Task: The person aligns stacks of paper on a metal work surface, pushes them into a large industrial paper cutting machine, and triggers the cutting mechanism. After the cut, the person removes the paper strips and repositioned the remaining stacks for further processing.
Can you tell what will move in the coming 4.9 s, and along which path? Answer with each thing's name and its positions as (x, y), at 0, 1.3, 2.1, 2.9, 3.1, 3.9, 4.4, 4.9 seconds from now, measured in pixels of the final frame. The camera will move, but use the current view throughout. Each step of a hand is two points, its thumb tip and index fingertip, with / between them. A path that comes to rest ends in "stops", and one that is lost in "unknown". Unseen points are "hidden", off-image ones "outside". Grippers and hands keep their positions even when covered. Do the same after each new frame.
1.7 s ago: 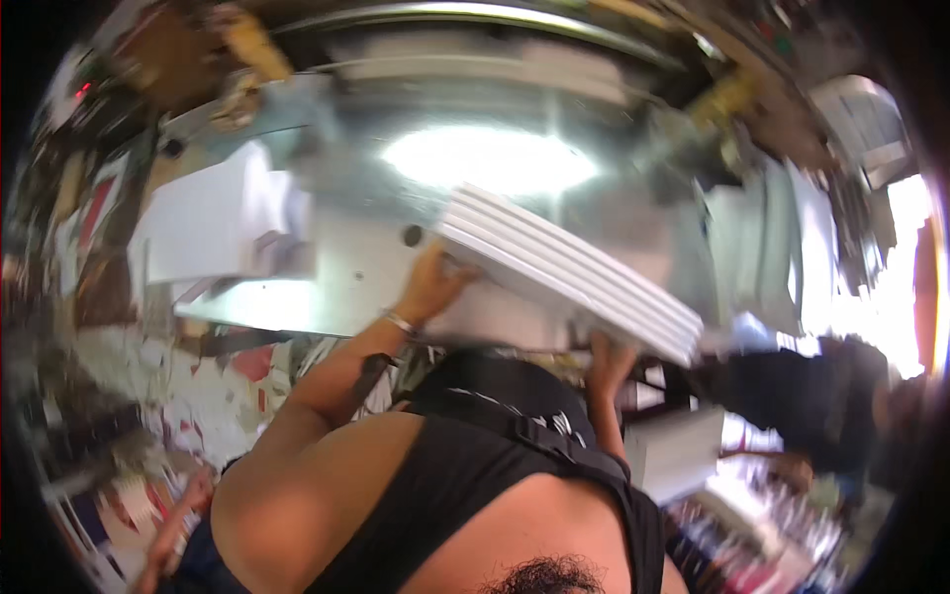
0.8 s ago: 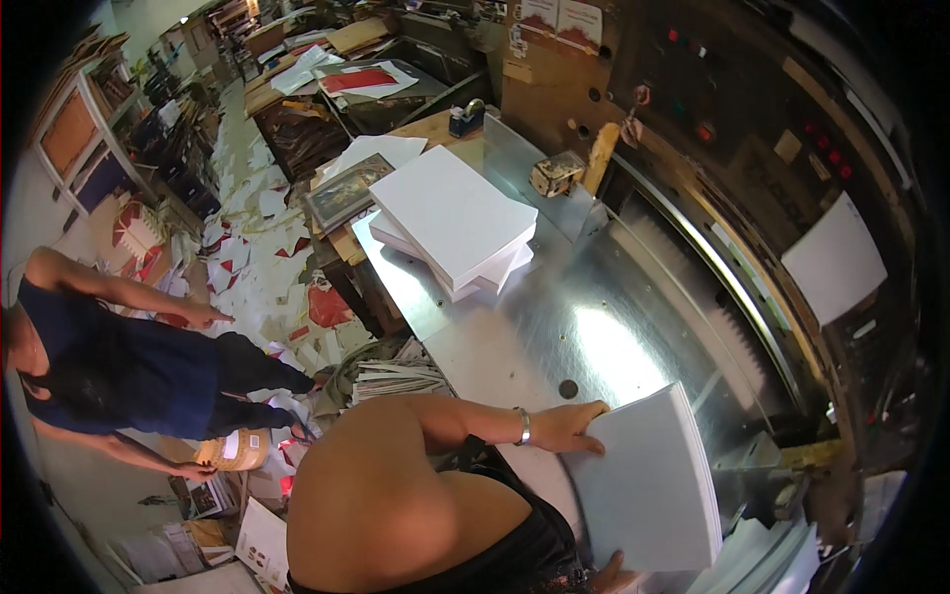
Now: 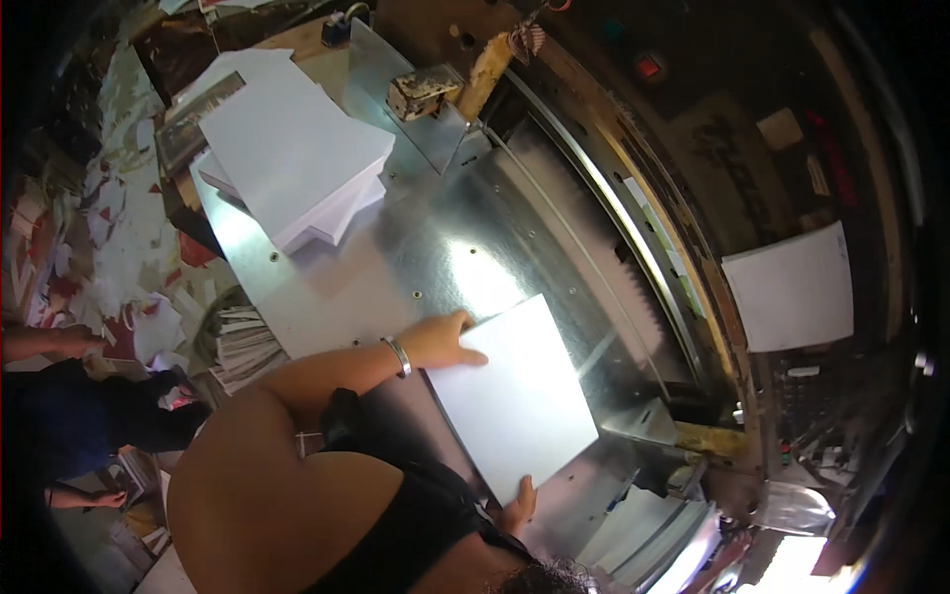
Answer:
stack of white paper: (514, 395) (551, 173) (553, 176) (552, 192) (562, 198) (580, 224) (591, 241) (591, 241)
left hand: (481, 358)/(467, 321) (568, 178)/(519, 168) (570, 187)/(526, 173) (562, 185)/(532, 172) (562, 184)/(532, 175) unknown
right hand: (527, 477)/(520, 462) (630, 236)/(616, 230) (636, 246)/(622, 236) (583, 256)/(603, 252) (582, 252)/(605, 247) (471, 510)/(492, 476) outside outside

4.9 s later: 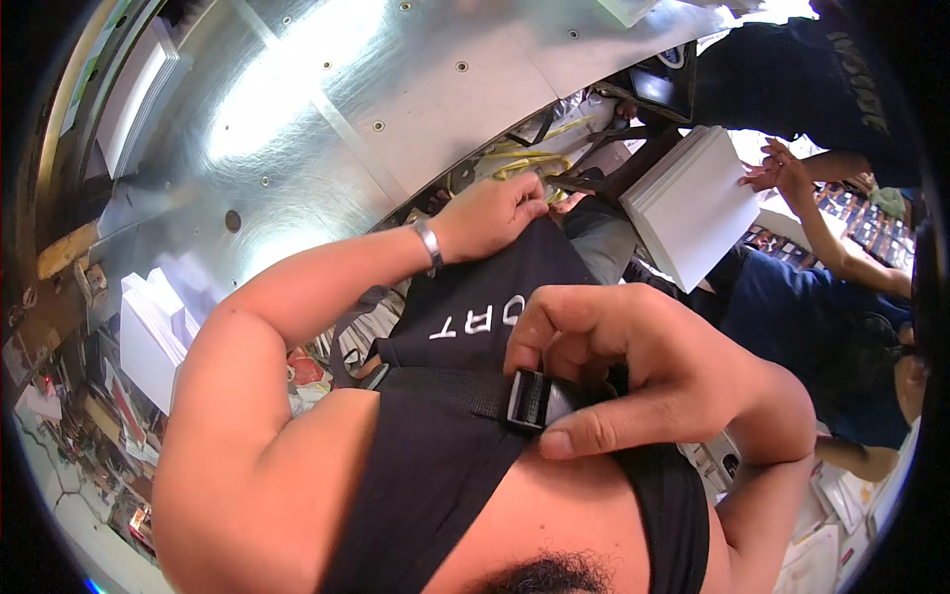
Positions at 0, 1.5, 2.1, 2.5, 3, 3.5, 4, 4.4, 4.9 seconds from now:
left hand: (544, 204)/(534, 201) (280, 477)/(288, 413) (281, 379)/(272, 340) (300, 418)/(276, 369) (352, 441)/(302, 400) (278, 347)/(275, 358) (394, 290)/(442, 256) (560, 185)/(575, 135) outside
right hand: (550, 439)/(539, 374) (645, 488)/(637, 350) (638, 477)/(638, 430) (600, 523)/(594, 466) (625, 572)/(625, 536) (680, 477)/(643, 450) (665, 482)/(658, 420) (711, 265)/(689, 198) (746, 7)/outside

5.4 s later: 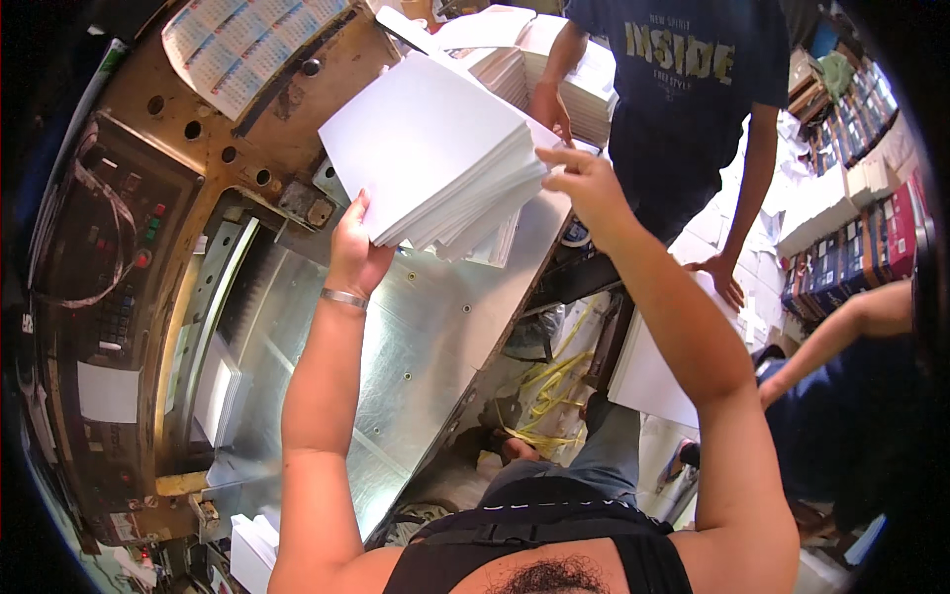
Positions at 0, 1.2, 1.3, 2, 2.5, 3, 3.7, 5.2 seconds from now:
stack of white paper: (427, 148) (386, 346) (369, 399) (334, 495) (321, 490) (348, 450) (338, 438) (359, 429)
left hand: (361, 186)/(387, 175) (323, 404)/(340, 385) (322, 429)/(342, 411) (345, 524)/(312, 497) (322, 515)/(294, 493) (329, 500)/(295, 484) (325, 486)/(307, 472) (329, 487)/(313, 476)
right hand: (545, 181)/(536, 151) (460, 336)/(470, 308) (411, 368)/(404, 340) (341, 508)/(303, 492) (339, 467)/(285, 456) (401, 409)/(379, 363) (378, 406)/(367, 370) (410, 403)/(404, 377)

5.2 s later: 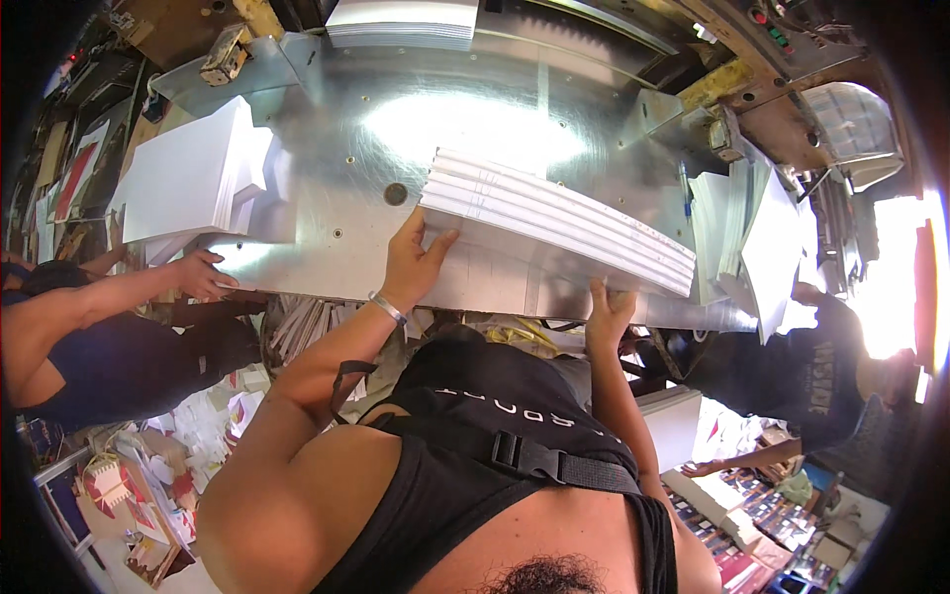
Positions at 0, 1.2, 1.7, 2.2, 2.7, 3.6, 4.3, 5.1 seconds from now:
stack of white paper: (552, 238) (530, 282) (540, 282) (561, 231) (551, 79) (535, 12) (560, 29) (547, 31)
left hand: (454, 228)/(445, 196) (449, 277)/(445, 268) (459, 286)/(452, 268) (488, 220)/(475, 210) (504, 99)/(464, 93) (545, 18)/(500, 36) (515, 18)/(517, 9) (511, 20)/(507, 41)
right hand: (593, 277)/(612, 262) (597, 334)/(593, 324) (598, 361)/(573, 341) (602, 291)/(596, 285) (607, 116)/(599, 120) (593, 41)/(581, 42) (584, 33)/(578, 39) (565, 45)/(555, 41)

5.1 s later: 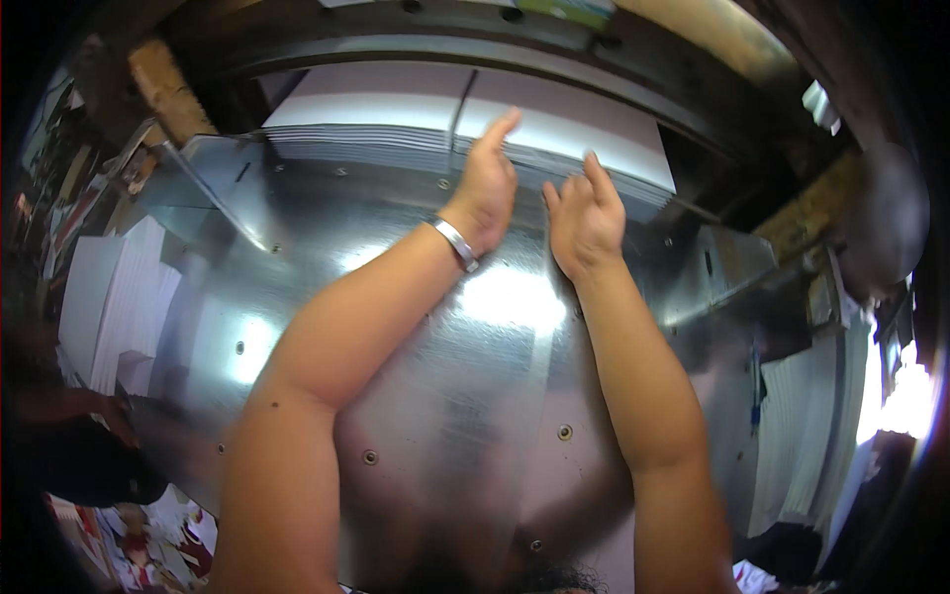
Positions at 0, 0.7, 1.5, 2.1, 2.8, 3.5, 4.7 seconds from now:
stack of white paper: (368, 107) (368, 107) (368, 107) (359, 113) (366, 112) (357, 130) (354, 136)
stack of white paper: (564, 134) (563, 136) (556, 130) (545, 115) (558, 122) (553, 136) (560, 158)
right hand: (593, 156)/(578, 152) (588, 167)/(598, 165) (576, 177)/(599, 170) (579, 174)/(586, 156) (568, 174)/(597, 178) (569, 174)/(595, 173) (542, 332)/(592, 252)

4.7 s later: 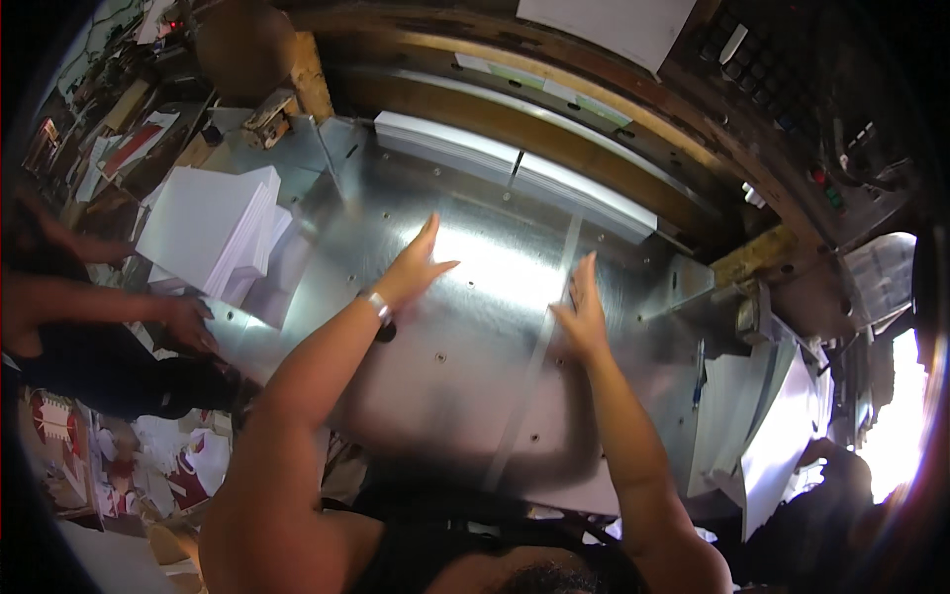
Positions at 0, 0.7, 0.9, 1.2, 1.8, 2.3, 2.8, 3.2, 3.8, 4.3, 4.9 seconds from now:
left hand: (456, 256)/(433, 211) (281, 390)/(288, 355) (284, 394)/(287, 354) (287, 396)/(288, 357) (297, 402)/(296, 361) (289, 399)/(287, 363) (288, 400)/(286, 364) (294, 410)/(287, 361) (323, 378)/(291, 332) stops
right hand: (555, 299)/(593, 258) (553, 501)/(571, 453) (556, 501)/(570, 452) (557, 506)/(574, 456) (564, 462)/(573, 435) (563, 482)/(569, 455) (568, 481)/(569, 457) (545, 471)/(572, 433) (472, 284)/(495, 240) (474, 303)/(496, 262) (462, 289)/(474, 245)

